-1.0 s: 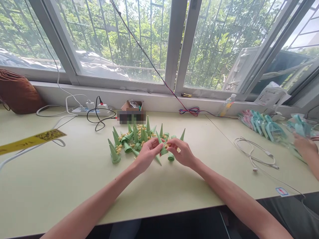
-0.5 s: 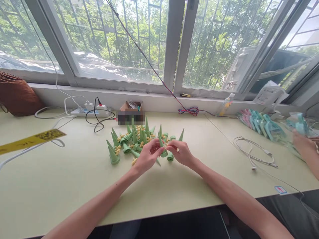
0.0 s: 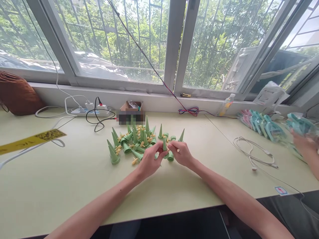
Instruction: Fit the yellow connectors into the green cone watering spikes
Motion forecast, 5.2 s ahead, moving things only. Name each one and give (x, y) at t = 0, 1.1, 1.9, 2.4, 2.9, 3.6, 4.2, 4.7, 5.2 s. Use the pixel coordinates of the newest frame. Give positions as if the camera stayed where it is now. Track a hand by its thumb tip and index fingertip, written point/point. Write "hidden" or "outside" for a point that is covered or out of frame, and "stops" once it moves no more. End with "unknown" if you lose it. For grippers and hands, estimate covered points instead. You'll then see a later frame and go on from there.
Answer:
green cone watering spike: (164, 145) (172, 155) (161, 142) (164, 145) (167, 151) (157, 140) (159, 141) (163, 146) (167, 151)
left hand: (166, 151)/(166, 152) (167, 157)/(175, 156) (167, 147)/(166, 146) (166, 150)/(166, 151) (165, 153)/(171, 153) (163, 144)/(162, 144) (165, 144)/(164, 146) (165, 150)/(166, 151) (165, 152)/(171, 150)
right hand: (169, 145)/(175, 153) (168, 145)/(178, 152) (168, 147)/(175, 155) (168, 145)/(177, 153) (168, 145)/(178, 153) (169, 143)/(168, 147) (169, 146)/(172, 152) (169, 144)/(177, 152) (169, 143)/(177, 151)

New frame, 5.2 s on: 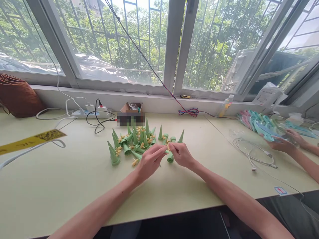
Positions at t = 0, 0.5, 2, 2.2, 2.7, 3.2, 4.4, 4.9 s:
green cone watering spike: (166, 152) (167, 152) (161, 148) (161, 148) (161, 150) (161, 150) (157, 143) (157, 143)
left hand: (165, 153)/(171, 151) (164, 153)/(171, 151) (164, 151)/(161, 154) (164, 151)/(160, 155) (165, 152)/(163, 149) (165, 153)/(162, 151) (161, 147)/(160, 146) (161, 146)/(160, 146)
right hand: (169, 144)/(177, 152) (169, 143)/(177, 152) (166, 149)/(164, 151) (166, 149)/(164, 152) (171, 141)/(169, 144) (171, 141)/(169, 144) (169, 143)/(164, 145) (169, 144)/(164, 145)

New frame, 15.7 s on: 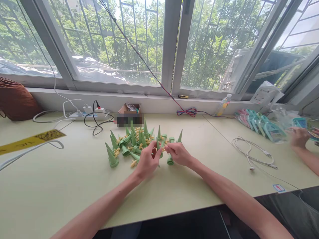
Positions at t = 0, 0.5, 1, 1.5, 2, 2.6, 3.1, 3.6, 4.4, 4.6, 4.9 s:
green cone watering spike: (158, 145) (157, 145) (158, 145) (157, 145) (154, 143) (152, 142) (151, 142) (152, 143) (154, 144) (157, 146) (157, 146)
yellow connector: (163, 149) (163, 149) (163, 149) (163, 148) (160, 148) (157, 146) (157, 145) (158, 145) (159, 147) hidden hidden
green cone watering spike: (170, 159) (170, 159) (170, 159) (170, 159) (167, 161) (164, 157) (167, 154) stops
left hand: (163, 149)/(161, 149) (162, 148)/(160, 148) (162, 149)/(161, 149) (162, 148)/(160, 148) (160, 146)/(158, 148) (157, 144)/(155, 146) (157, 144)/(155, 145) (158, 145)/(156, 146) (159, 146)/(157, 147) (161, 149)/(160, 150) (160, 149)/(159, 152)
right hand: (166, 147)/(173, 154) (166, 148)/(168, 153) (166, 147)/(172, 154) (165, 147)/(172, 155) (162, 158)/(167, 158) (163, 161)/(163, 158) (166, 156)/(166, 154) (171, 142)/(169, 144) (172, 144)/(165, 142) stops

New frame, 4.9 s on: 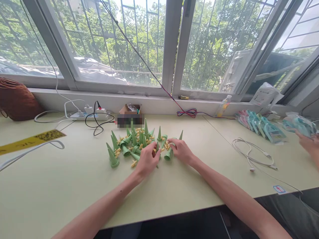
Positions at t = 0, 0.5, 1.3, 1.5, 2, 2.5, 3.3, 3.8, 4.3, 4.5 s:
green cone watering spike: (169, 154) (169, 154) (168, 154) (167, 152) (164, 150) (166, 143) (164, 141) (161, 140) stops
left hand: (161, 149)/(159, 153) (157, 148)/(155, 151) (165, 153)/(164, 153) (164, 150)/(163, 151) (168, 151)/(165, 145) (168, 153)/(166, 145) (165, 152)/(162, 143) (163, 150)/(160, 143) stops
right hand: (171, 145)/(166, 142) (173, 142)/(170, 140) (165, 158)/(165, 158) (164, 155)/(164, 153) (166, 158)/(163, 150) (175, 136)/(174, 145) (177, 151)/(176, 151) (177, 151)/(175, 150) (177, 151)/(177, 151) (176, 151)/(178, 152)

